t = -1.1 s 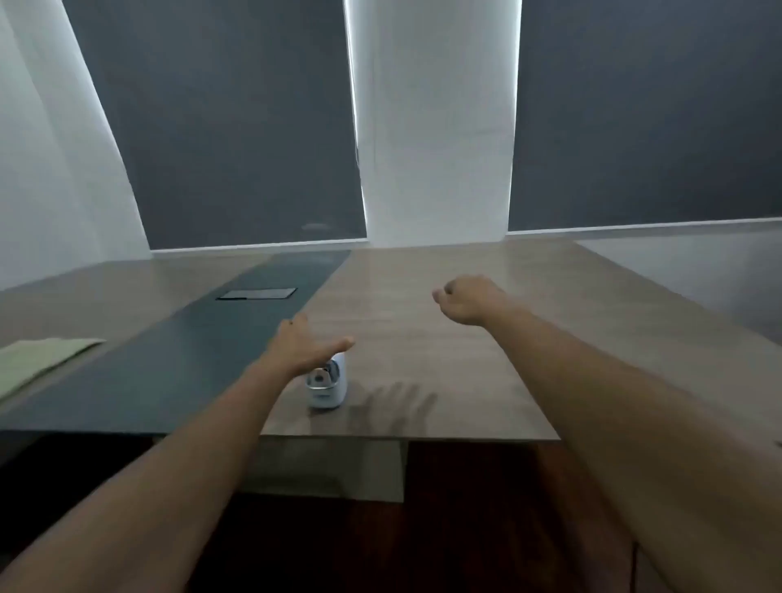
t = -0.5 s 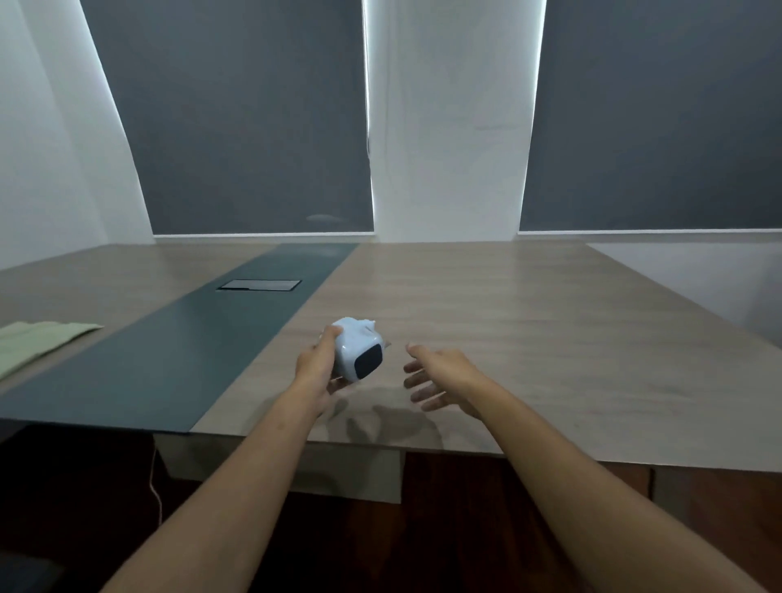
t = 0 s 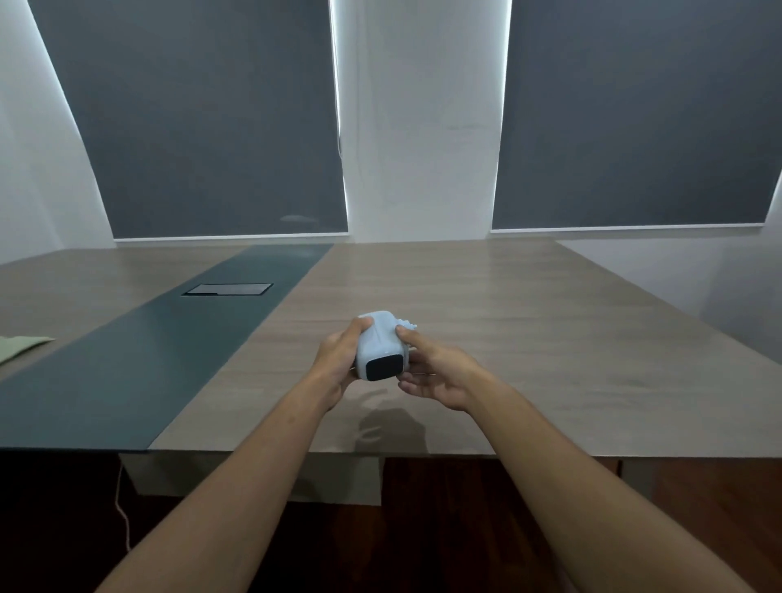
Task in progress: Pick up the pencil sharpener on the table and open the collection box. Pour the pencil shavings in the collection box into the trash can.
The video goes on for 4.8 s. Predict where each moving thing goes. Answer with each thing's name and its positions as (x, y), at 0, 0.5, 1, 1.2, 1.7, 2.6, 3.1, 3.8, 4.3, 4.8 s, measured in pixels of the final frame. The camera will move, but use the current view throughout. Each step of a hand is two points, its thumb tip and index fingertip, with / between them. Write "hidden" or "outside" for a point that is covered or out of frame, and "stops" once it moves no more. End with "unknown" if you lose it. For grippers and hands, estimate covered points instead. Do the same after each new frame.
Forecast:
light blue pencil sharpener: (381, 346) (411, 351) (422, 377) (428, 384) stops
translucent shavings collection box: hidden (456, 361) (506, 372) (557, 383) outside outside outside outside outside outside
left hand: (369, 320)/(377, 328) (406, 334)/(401, 331) (429, 384)/(408, 352) (454, 356)/(420, 324) outside outside outside outside outside (714, 559)/(682, 552)
right hand: (393, 331)/(393, 358) (467, 347)/(464, 353) (516, 380)/(526, 364) (573, 399)/(583, 381) outside outside outside outside outside (746, 548)/outside

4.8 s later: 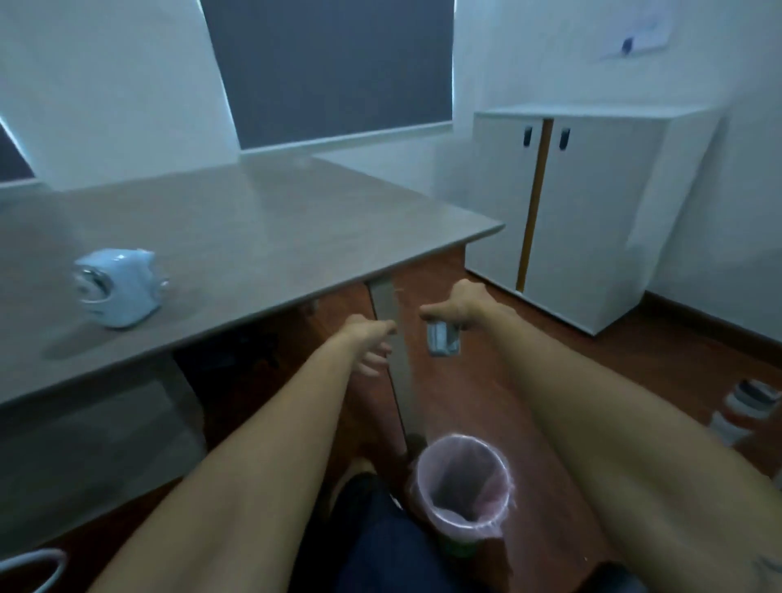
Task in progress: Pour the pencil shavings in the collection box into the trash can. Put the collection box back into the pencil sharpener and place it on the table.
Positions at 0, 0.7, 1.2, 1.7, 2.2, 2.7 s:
light blue pencil sharpener: (120, 287) (110, 281) (89, 283) (91, 245) outside outside
translucent shavings collection box: (442, 336) (222, 242) (162, 252) hidden hidden hidden
left hand: (398, 327)/(388, 336) (137, 264)/(74, 234) (40, 261)/(47, 260) (48, 215)/(50, 207) outside outside
right hand: (412, 310)/(447, 318) (227, 216)/(234, 228) (172, 223)/(178, 241) (119, 216)/(130, 247) (118, 271)/(127, 290) (133, 285)/(136, 304)

